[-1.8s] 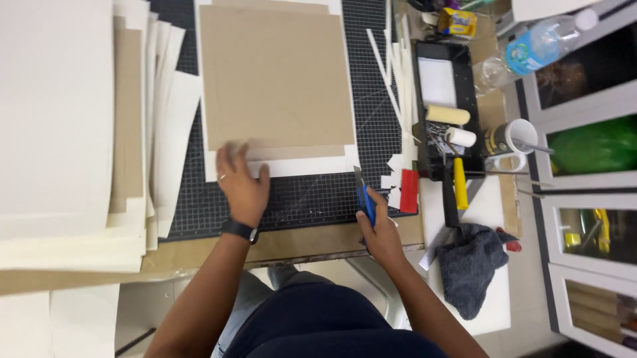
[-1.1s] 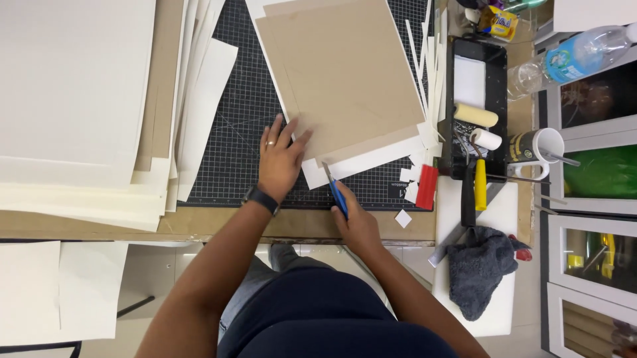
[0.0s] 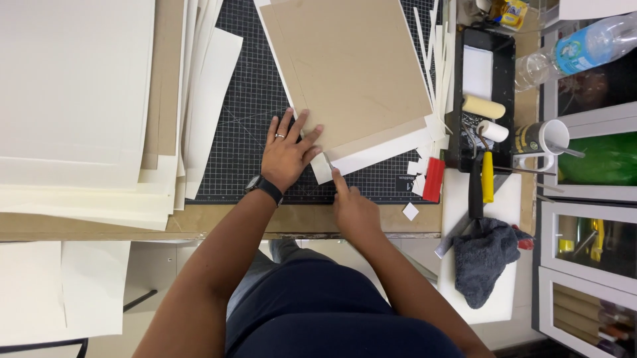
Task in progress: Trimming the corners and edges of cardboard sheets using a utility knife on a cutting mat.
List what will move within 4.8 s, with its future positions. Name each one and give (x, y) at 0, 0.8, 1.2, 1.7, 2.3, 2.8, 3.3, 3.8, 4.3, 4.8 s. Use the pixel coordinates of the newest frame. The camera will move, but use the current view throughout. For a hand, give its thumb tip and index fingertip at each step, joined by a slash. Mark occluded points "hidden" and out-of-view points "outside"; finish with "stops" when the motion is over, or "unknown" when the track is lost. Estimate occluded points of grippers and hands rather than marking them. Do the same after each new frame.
brown cardboard sheet with white paper backing: (344, 72) (344, 72) (346, 68) (328, 52) (296, 96) stops
blue utility knife: (335, 177) (349, 210) (371, 141) (403, 151) (394, 177) (390, 188) (390, 185) (388, 190) (404, 200) (418, 142)
left hand: (320, 149)/(322, 128) (320, 149)/(322, 129) (313, 80)/(280, 65) (289, 54)/(283, 52) (323, 188)/(320, 190) (370, 167)/(369, 157) (372, 167)/(369, 158) (373, 164)/(369, 156) (371, 166)/(368, 155) (377, 110)/(377, 89)
right hand: (339, 196)/(337, 170) (354, 230)/(353, 202) (366, 157)/(379, 131) (391, 162)/(417, 139) (386, 186)/(399, 160) (387, 203)/(394, 176) (387, 200)/(392, 174) (389, 207)/(392, 180) (402, 216)/(408, 188) (414, 155)/(424, 126)

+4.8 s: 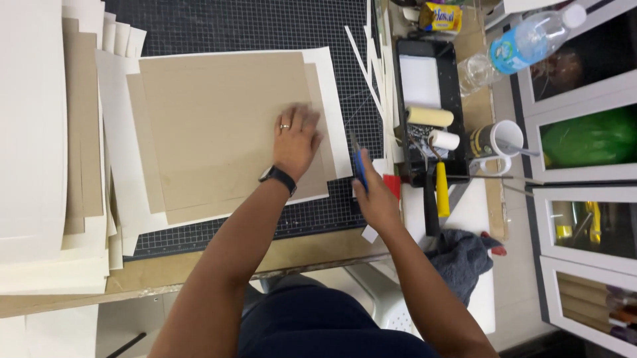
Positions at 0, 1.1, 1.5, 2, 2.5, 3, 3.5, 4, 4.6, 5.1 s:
brown cardboard sheet with white paper backing: (231, 135) (228, 133) (228, 133) (228, 133) (228, 133) (228, 133) (225, 134) (227, 132) (278, 112) (281, 110)
blue utility knife: (358, 165) (326, 86) (326, 91) (331, 121) (338, 158) (345, 194) (360, 216) (380, 167) (303, 206) (272, 229)
wide white paper strip: hidden hidden hidden hidden hidden (334, 118) (336, 128) (363, 114) (371, 93) (371, 93)
left hand: (320, 134)/(317, 113) (318, 125)/(314, 104) (318, 126)/(314, 105) (318, 125)/(313, 105) (319, 125)/(313, 104) (319, 125)/(313, 104) (316, 126)/(310, 113) (209, 215)/(181, 199) (270, 206)/(266, 188) (245, 181)/(243, 161)
right hand: (355, 180)/(363, 148) (326, 101)/(327, 78) (329, 109)/(328, 89) (333, 138)/(332, 117) (339, 175)/(340, 154) (347, 213)/(348, 191) (359, 231)/(357, 204) (373, 181)/(381, 156) (303, 223)/(304, 193) (273, 242)/(271, 212)

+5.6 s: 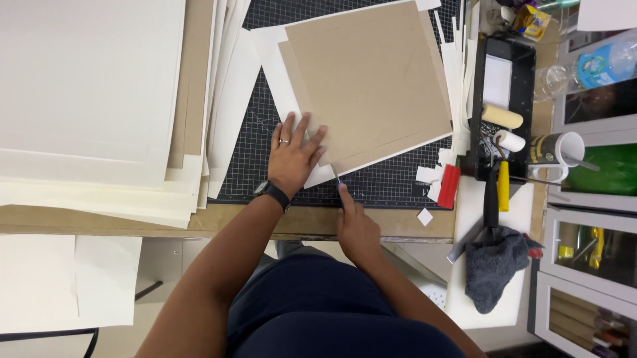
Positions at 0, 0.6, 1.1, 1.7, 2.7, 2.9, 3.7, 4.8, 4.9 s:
brown cardboard sheet with white paper backing: (364, 86) (364, 86) (364, 86) (364, 86) (364, 86) (364, 86) (367, 85) (330, 86) (332, 85)
blue utility knife: (340, 186) (343, 188) (355, 220) (353, 234) (428, 280) (432, 271) (408, 162) (418, 182) (412, 190)
left hand: (324, 149)/(326, 130) (324, 148)/(326, 129) (323, 150)/(325, 130) (336, 197)/(336, 193) (384, 231)/(379, 231) (360, 179)/(367, 175) (320, 52)/(301, 13) (377, 177)/(384, 159) (388, 171)/(389, 159)
right hand: (343, 213)/(344, 185) (350, 218)/(346, 189) (354, 235)/(357, 209) (351, 244)/(353, 217) (440, 276)/(431, 239) (442, 267)/(436, 231) (413, 152)/(405, 152) (411, 191)/(427, 170) (406, 205)/(417, 181)

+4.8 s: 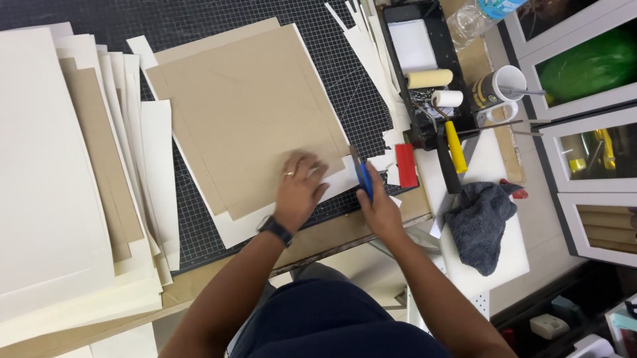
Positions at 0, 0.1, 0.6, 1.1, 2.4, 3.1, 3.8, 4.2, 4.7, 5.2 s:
blue utility knife: (364, 178) (362, 187) (359, 187) (359, 187) (358, 183) (382, 218) (371, 133) (316, 51) (309, 43) (308, 44)
small white paper rectangle: hidden hidden hidden hidden (353, 165) (364, 177) (372, 167) (377, 160) stops
left hand: (328, 185)/(327, 166) (338, 175)/(335, 163) (338, 174)/(334, 164) (338, 172)/(334, 164) (340, 169)/(334, 163) (340, 168)/(332, 161) (322, 114)/(314, 97) (316, 90)/(305, 75) stops
right hand: (359, 190)/(369, 162) (361, 204)/(365, 176) (359, 201)/(360, 174) (360, 202)/(359, 176) (365, 201)/(359, 177) (386, 232)/(382, 209) (371, 150)/(370, 119) (319, 67)/(318, 39) (312, 56)/(308, 31) (314, 60)/(307, 37)

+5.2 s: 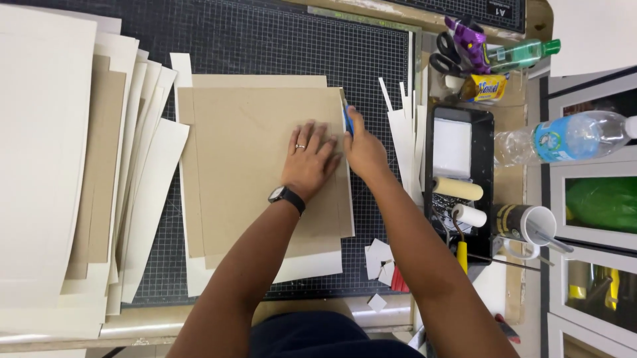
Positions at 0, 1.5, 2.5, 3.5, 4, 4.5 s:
brown cardboard sheet with white paper backing: (265, 171) (265, 171) (265, 171) (275, 171) (215, 174) (233, 172)
blue utility knife: (347, 117) (357, 224) (375, 280) (386, 230) (373, 226) (383, 201)
thin white paper strip: hidden (346, 150) (357, 164) (377, 155) stops
left hand: (339, 158)/(335, 139) (340, 155)/(334, 139) (339, 159)/(333, 146) (225, 170)/(225, 170) (232, 254)/(236, 259) (291, 226)/(290, 222)
right hand: (348, 135)/(349, 111) (356, 245)/(361, 218) (372, 296)/(378, 266) (371, 238)/(386, 227) (365, 234)/(376, 221) (373, 215)/(394, 199)

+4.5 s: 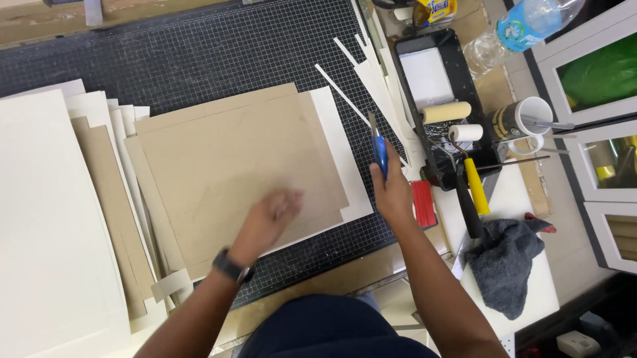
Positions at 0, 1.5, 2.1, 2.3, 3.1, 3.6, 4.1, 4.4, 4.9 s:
blue utility knife: (379, 149) (313, 106) (312, 106) (335, 88) (326, 110) (321, 112) (326, 134) (336, 156) (350, 192)
left hand: (304, 202)/(303, 200) (294, 103)/(290, 97) (292, 105)/(291, 96) (293, 105)/(291, 97) (313, 138)/(309, 119) stops
right hand: (374, 165)/(388, 143) (317, 123)/(313, 96) (320, 121)/(311, 102) (339, 102)/(334, 80) (327, 126)/(326, 98) (325, 129)/(322, 102) (332, 152)/(328, 124) (340, 172)/(337, 147) (353, 210)/(352, 183)

